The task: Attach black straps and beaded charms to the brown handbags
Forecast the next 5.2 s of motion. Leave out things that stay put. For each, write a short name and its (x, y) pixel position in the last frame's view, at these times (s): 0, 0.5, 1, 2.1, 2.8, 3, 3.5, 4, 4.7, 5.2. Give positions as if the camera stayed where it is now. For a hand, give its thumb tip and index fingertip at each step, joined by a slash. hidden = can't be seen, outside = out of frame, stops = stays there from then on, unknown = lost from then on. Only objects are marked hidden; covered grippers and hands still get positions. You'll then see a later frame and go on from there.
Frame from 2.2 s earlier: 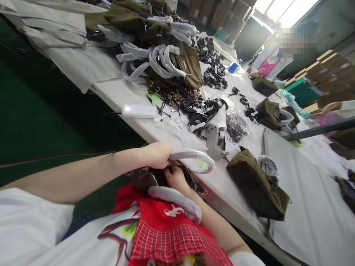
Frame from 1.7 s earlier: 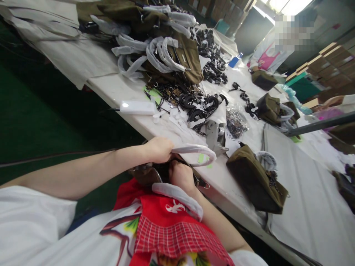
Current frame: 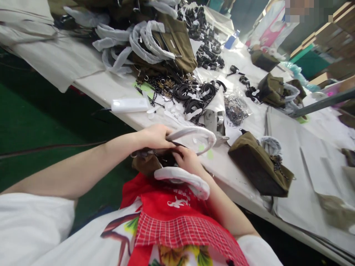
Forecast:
brown handbag with white-wrapped handles: (161, 160) (172, 159) (170, 163) hidden (170, 151) stops
leopard-pattern charm with beaded chain: hidden hidden hidden hidden (178, 163) (188, 163) (192, 163) (189, 166) (176, 165) (183, 166)
left hand: (175, 147)/(174, 144) (160, 145)/(160, 140) (157, 142)/(157, 144) (169, 92)/(164, 92) (180, 151)/(178, 167) (177, 156)/(181, 168) (179, 165)/(181, 162) (178, 163)/(180, 159) (181, 158)/(183, 158) (185, 161)/(187, 163)

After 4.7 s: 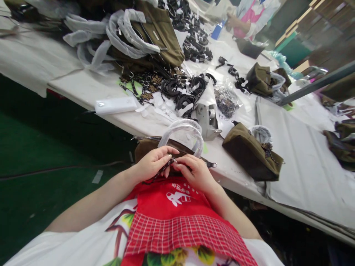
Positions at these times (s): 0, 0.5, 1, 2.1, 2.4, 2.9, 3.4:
brown handbag with white-wrapped handles: (164, 149) (164, 149) (164, 149) (170, 156) (168, 151) stops
leopard-pattern charm with beaded chain: (171, 163) (178, 164) (187, 170) (189, 179) (187, 173) (190, 174) (190, 169)
left hand: (175, 156)/(178, 155) (180, 158)/(182, 159) (187, 165)/(185, 168) (203, 147)/(198, 149) (199, 149)/(196, 150) (197, 155)/(197, 155) (197, 154)/(196, 154)
right hand: (177, 166)/(174, 166) (185, 166)/(181, 168) (191, 164)/(188, 168) (191, 165)/(192, 170) (189, 160)/(191, 162) (192, 160)/(194, 162) (197, 159)/(199, 162)

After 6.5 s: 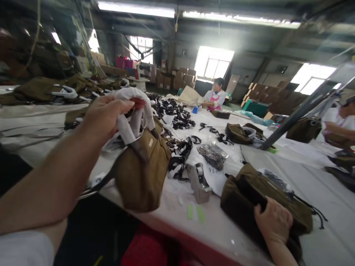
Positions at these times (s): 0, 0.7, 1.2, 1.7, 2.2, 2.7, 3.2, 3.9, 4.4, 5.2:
brown handbag with white-wrapped handles: (143, 168) outside (143, 263) outside outside outside outside outside outside outside
left hand: (135, 105)/(141, 105) outside outside/(123, 222) (142, 255)/(143, 260) (140, 239)/(144, 226) (147, 241)/(151, 227) (145, 239)/(150, 229) (139, 233)/(146, 229) (135, 229)/(141, 226) (135, 235)/(139, 231)
right hand: (260, 206)/(266, 198) outside/(160, 261) outside outside (138, 262)/outside (138, 262)/outside (140, 260)/outside (156, 240)/(155, 245) (143, 255)/(136, 242) (181, 220)/(178, 222)

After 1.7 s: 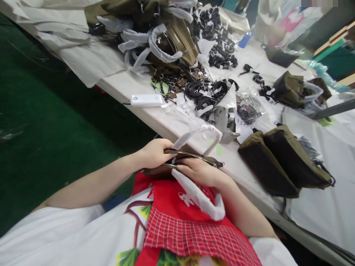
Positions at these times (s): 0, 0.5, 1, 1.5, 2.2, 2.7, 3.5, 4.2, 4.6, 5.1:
brown handbag with white-wrapped handles: (172, 164) (172, 161) (176, 163) (173, 160) (174, 158) (174, 155) (182, 155) (187, 157) stops
small light green tag: (219, 150) (219, 150) (219, 150) (219, 150) (219, 150) (219, 150) hidden hidden hidden (223, 142)
left hand: (177, 153)/(176, 156) (176, 144)/(177, 138) (181, 147)/(182, 141) (179, 145)/(181, 142) (173, 141)/(178, 141) (170, 138)/(174, 138) (170, 142)/(172, 141) (175, 142)/(176, 142) (175, 141)/(176, 139) (176, 142)/(176, 139)
right hand: (179, 168)/(174, 171) (172, 157)/(169, 159) (171, 157)/(170, 159) (172, 156)/(169, 161) (183, 151)/(181, 153) (175, 155)/(169, 147) (209, 143)/(205, 144) (211, 148)/(208, 143) (216, 144)/(211, 142) (225, 140)/(226, 136)

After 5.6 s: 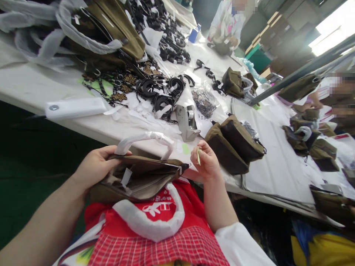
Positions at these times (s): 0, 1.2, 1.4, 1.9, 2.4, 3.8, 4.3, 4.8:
brown handbag with white-wrapped handles: (139, 180) (131, 184) (131, 184) (135, 178) (139, 177) (144, 175) (131, 181) (134, 181)
small light green tag: (199, 156) hidden hidden (183, 151) (197, 156) (168, 158) (194, 155) (194, 155)
left hand: (131, 160)/(129, 154) (134, 160)/(136, 154) (134, 160)/(135, 154) (127, 159)/(129, 152) (135, 157)/(132, 150) (141, 158)/(140, 152) (136, 160)/(139, 155) (136, 158)/(139, 154)
right hand: (197, 151)/(197, 147) (131, 169)/(129, 172) (128, 169)/(129, 169) (172, 154)/(176, 148) (198, 156)/(199, 152) (176, 161)/(170, 160) (137, 167)/(136, 168) unknown

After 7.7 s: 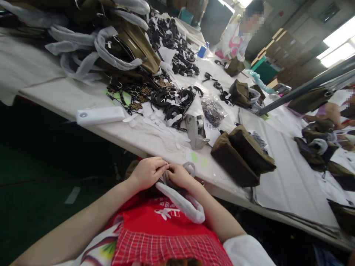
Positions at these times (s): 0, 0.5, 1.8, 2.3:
brown handbag with white-wrapped handles: (158, 183) (163, 177) (169, 177) (164, 177)
left hand: (167, 166)/(166, 171) (172, 159)/(172, 162) (171, 163)/(171, 164) (157, 161)/(161, 167)
right hand: (164, 171)/(162, 174) (188, 148)/(186, 149) (185, 164)/(172, 156) (174, 154)/(172, 158)

